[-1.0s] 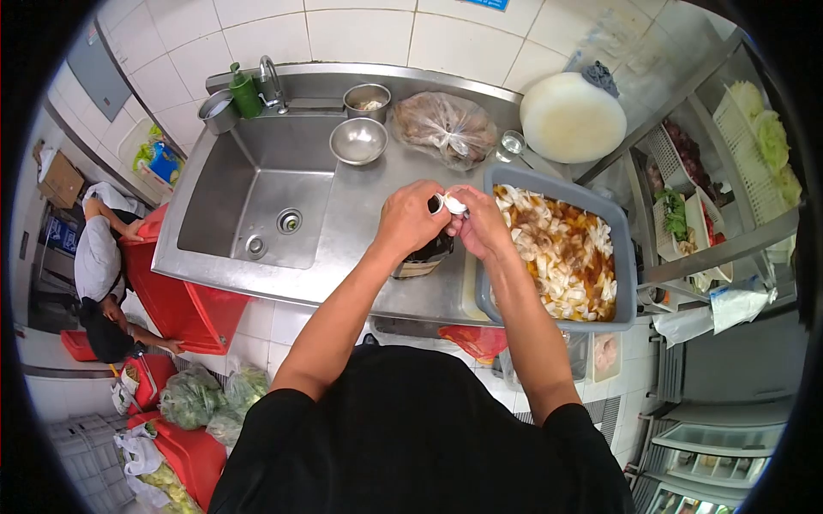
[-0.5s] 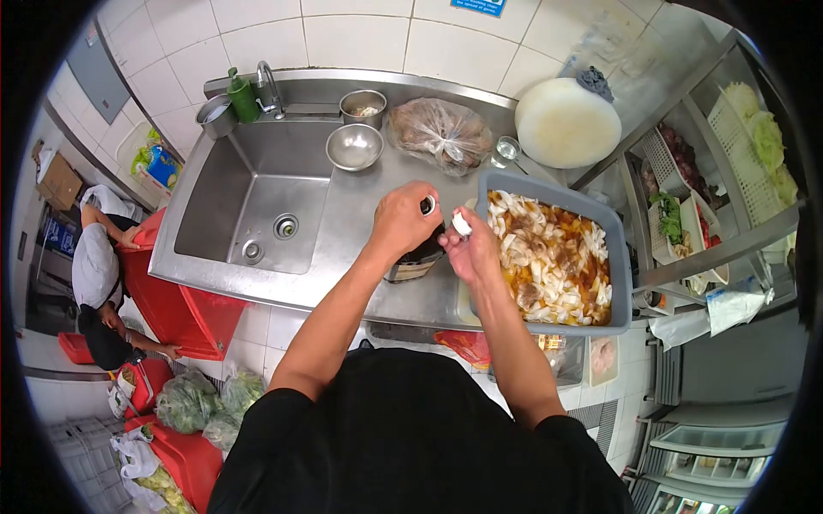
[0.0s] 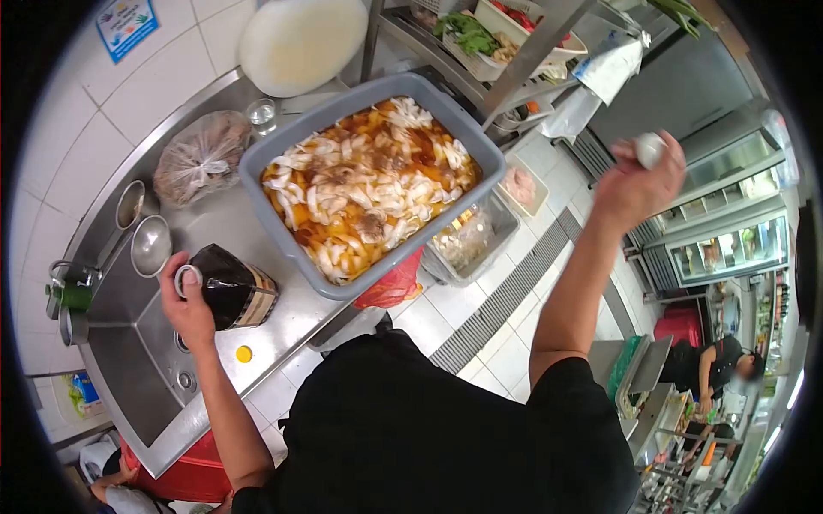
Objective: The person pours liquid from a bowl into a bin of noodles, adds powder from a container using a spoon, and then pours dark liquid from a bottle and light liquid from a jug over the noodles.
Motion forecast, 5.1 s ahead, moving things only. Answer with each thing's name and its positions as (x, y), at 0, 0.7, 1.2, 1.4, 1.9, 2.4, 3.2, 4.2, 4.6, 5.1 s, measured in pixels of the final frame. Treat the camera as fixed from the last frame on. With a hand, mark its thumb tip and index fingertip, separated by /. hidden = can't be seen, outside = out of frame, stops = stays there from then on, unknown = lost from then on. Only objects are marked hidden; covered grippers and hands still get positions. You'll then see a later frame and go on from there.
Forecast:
large plastic jug of dark oil: (231, 288) (222, 292) (222, 292) (223, 294) (220, 291) (235, 244) (271, 217) (332, 134) (387, 104) (396, 104)
left hand: (191, 268)/(184, 255) (174, 314)/(187, 306) (168, 304)/(182, 285) (175, 294)/(200, 287) (181, 281)/(200, 300) (201, 223)/(207, 252) (226, 196)/(221, 236) (270, 102)/(265, 141) (343, 64)/(329, 94) (376, 65)/(355, 88)
right hand: (662, 146)/(649, 133) (465, 312)/(463, 311) (442, 299)/(442, 299) (436, 297)/(435, 297) (440, 308)/(440, 309) (440, 305)/(438, 307) (450, 286)/(447, 288) (456, 284)/(453, 286) (461, 285)/(457, 287) (471, 293)/(468, 295)

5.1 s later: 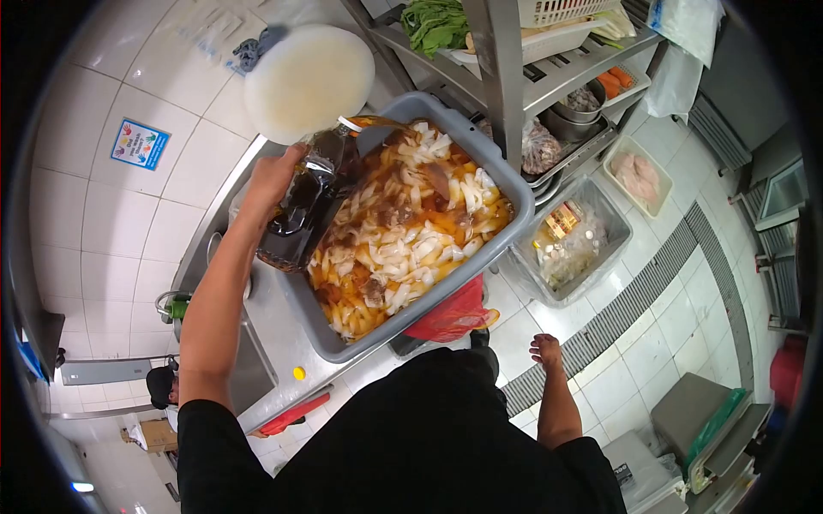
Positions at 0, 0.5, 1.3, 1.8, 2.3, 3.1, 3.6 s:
large plastic jug of dark oil: (312, 197) (304, 203) (257, 196) (174, 282) (229, 341) (233, 344) (235, 343)
yellow jug cap: (298, 373) (298, 373) (298, 373) (298, 373) (298, 373) (214, 323) (199, 341)
left hand: (301, 144)/(293, 176) (300, 148)/(284, 184) (223, 155)/(219, 191) (148, 282)/(160, 287) (214, 345)/(226, 345) (223, 350)/(241, 355) (225, 349)/(244, 351)
right hand: (535, 336)/(534, 337) (534, 330)/(533, 331) (532, 331)/(532, 331) (517, 339)/(517, 340) (298, 401)/(303, 396) (213, 337)/(208, 324) (199, 348)/(193, 346)

